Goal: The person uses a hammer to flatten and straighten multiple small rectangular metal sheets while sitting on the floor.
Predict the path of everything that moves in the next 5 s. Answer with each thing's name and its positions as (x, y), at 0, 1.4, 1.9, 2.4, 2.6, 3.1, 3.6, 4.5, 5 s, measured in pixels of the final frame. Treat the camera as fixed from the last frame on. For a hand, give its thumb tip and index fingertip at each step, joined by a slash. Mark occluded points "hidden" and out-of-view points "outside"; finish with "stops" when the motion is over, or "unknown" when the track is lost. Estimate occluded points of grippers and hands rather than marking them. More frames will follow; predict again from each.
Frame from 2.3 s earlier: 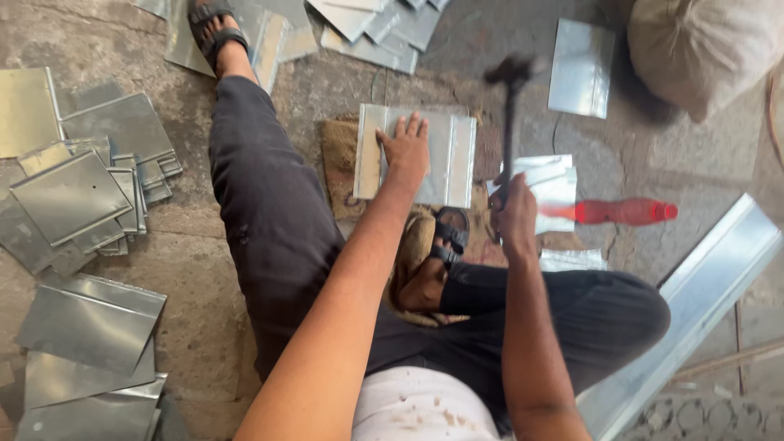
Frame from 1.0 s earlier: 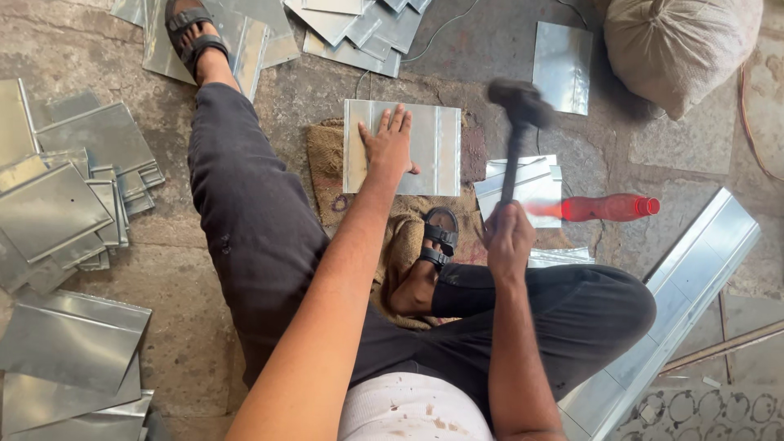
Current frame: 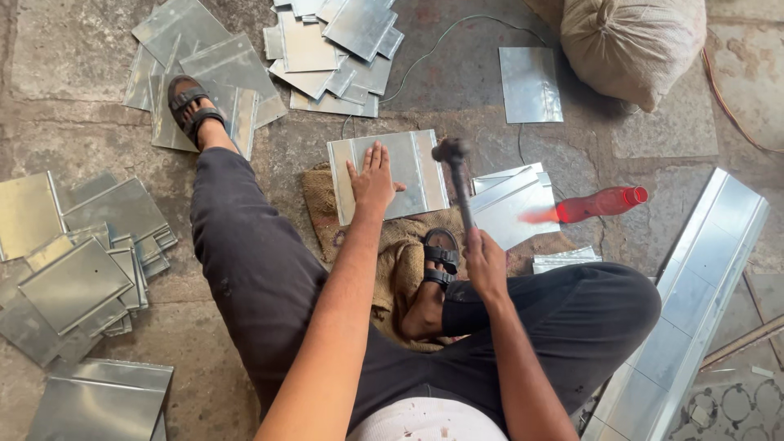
hammer: (461, 190) (461, 209) (460, 195) (457, 195) (456, 200) (459, 212) stops
seamed rectangular metal sheet: (387, 175) (388, 172) (367, 153) (201, 80) stops
seamed rectangular metal sheet: hidden hidden hidden hidden hidden hidden (544, 308) (615, 290) (569, 91)
left hand: (411, 185)/(385, 137) (380, 171)/(320, 148) (312, 157)/(315, 160) (302, 168)/(285, 171) (331, 197)/(315, 196) (312, 192)/(303, 194) (299, 202)/(290, 199) (332, 174)/(317, 174) (343, 143)/(309, 140)
right hand: (475, 233)/(465, 249) (439, 226)/(442, 232) (442, 215)/(464, 195) (442, 216)/(458, 186) (433, 213)/(457, 180) (628, 261)/(664, 253) (549, 344)/(567, 353) (623, 288)/(625, 284) (591, 104)/(597, 102)

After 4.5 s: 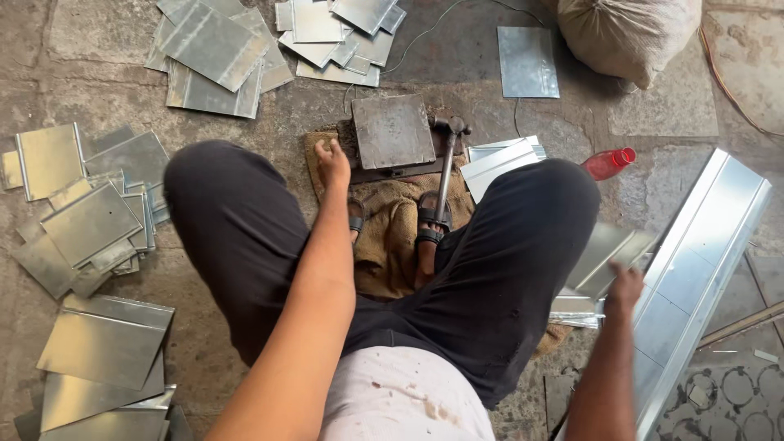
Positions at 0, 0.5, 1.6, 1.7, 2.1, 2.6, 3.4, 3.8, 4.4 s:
hammer: (447, 165) (447, 165) (447, 165) (447, 165) (447, 165) (448, 157) (426, 165) (461, 129) (438, 156)
seamed rectangular metal sheet: (609, 261) (557, 51) (387, 145) (387, 145) (385, 142) (370, 136) (355, 135) stops
left hand: (330, 130)/(318, 133) (340, 93)/(309, 92) (323, 123)/(324, 123) (328, 125)/(325, 124) (427, 182)/(402, 133) (377, 176)/(383, 144) (339, 131)/(289, 108) (339, 133)/(294, 119) (340, 132)/(292, 115)
right hand: (613, 252)/(616, 251) (572, 52)/(578, 51) unknown

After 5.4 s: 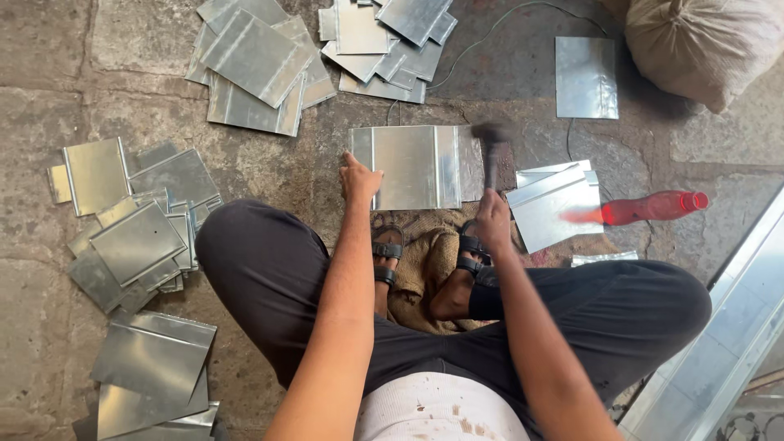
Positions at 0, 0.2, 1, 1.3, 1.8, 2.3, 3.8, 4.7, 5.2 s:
hammer: (491, 170) (493, 155) (493, 196) (485, 210) (492, 204) (469, 197) (586, 165) (539, 207) (643, 212)
seamed rectangular metal sheet: (405, 168) (406, 169) (413, 156) (419, 147) (420, 144) (419, 142) (418, 146) (419, 154) (418, 156)
left hand: (384, 169)/(337, 145) (384, 172)/(337, 148) (397, 158)/(348, 144) (402, 146)/(355, 130) (401, 145)/(364, 143) (399, 141)/(361, 137) (396, 144)/(360, 139) (397, 156)/(365, 153) (397, 157)/(365, 154)
right hand: (489, 176)/(479, 194) (494, 167)/(483, 194) (494, 204)/(486, 226) (485, 229)/(479, 237) (494, 238)/(483, 247) (479, 228)/(473, 241) (553, 221)/(531, 227) (515, 231)/(499, 234) (576, 239)/(549, 222)

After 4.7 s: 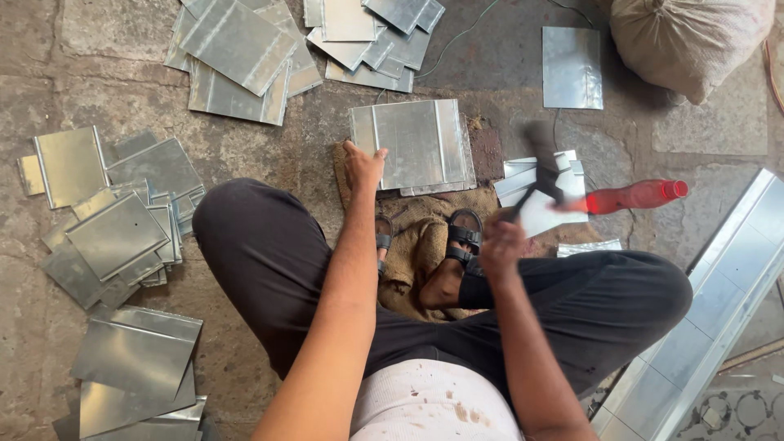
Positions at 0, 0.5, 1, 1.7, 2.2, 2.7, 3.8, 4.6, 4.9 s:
hammer: (527, 196) (627, 199) (571, 137) (628, 149) (519, 137) (463, 174) (560, 190) (462, 173) (657, 126)
seamed rectangular metal sheet: (408, 145) (407, 146) (408, 146) (409, 149) (410, 150) (408, 151) (410, 160) stops
left hand: (386, 146)/(353, 143) (386, 147)/(353, 145) (387, 147)/(353, 144) (387, 150)/(353, 147) (388, 151)/(351, 146) (388, 151)/(352, 145) (387, 163)/(353, 156) stops
right hand: (503, 220)/(488, 223) (563, 227)/(536, 211) (548, 198)/(521, 207) (574, 202)/(546, 199) (518, 188)/(505, 200) (475, 199)/(470, 218) (522, 210)/(501, 204) (476, 193)/(466, 215) (588, 189)/(557, 185)

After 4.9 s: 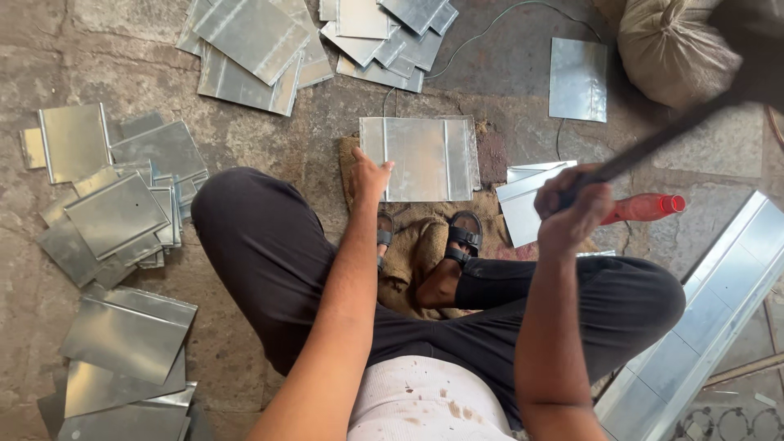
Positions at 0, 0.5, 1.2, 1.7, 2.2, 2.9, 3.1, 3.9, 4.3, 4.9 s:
hammer: (662, 137) (500, 142) (515, 124) (483, 147) (492, 157) (466, 153) (513, 124) (628, 173) (491, 150) (475, 160)
right hand: (591, 195)/(560, 190) (511, 185)/(497, 204) (525, 174)/(505, 195) (494, 166)/(489, 191) (495, 172)/(487, 175) (478, 173)/(471, 193) (513, 173)/(496, 194) (559, 207)/(531, 203) (497, 193)/(480, 211) (488, 203)/(476, 224)

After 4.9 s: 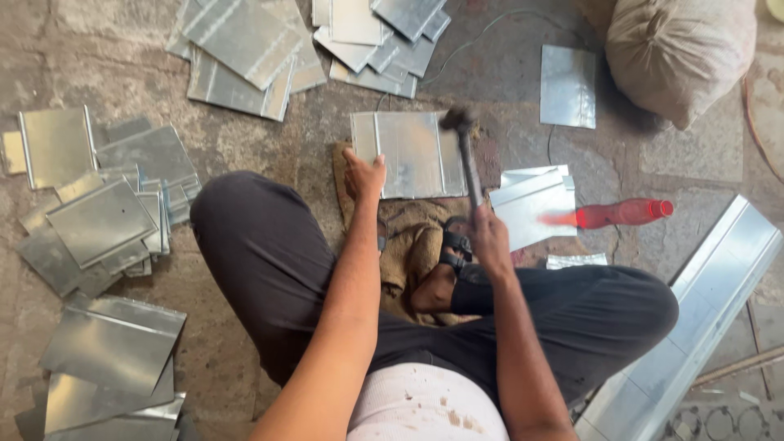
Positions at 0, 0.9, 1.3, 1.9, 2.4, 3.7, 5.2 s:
hammer: (469, 165) (601, 198) (490, 171) (457, 186) (480, 204) (491, 191) (485, 199)
seamed rectangular metal sheet: (408, 154) (403, 149) (399, 147) (396, 146) (396, 145) (389, 133) (381, 142)
left hand: (383, 151)/(352, 146) (379, 148)/(348, 145) (376, 147)/(346, 145) (375, 145)/(342, 141) (373, 146)/(340, 142) (346, 144)/(335, 138) (352, 137)/(331, 133)
right hand: (482, 208)/(470, 229) (546, 236)/(522, 231) (493, 220)/(475, 242) (470, 223)/(461, 241) (473, 239)/(463, 245) (472, 207)/(471, 220) (461, 208)/(462, 222)

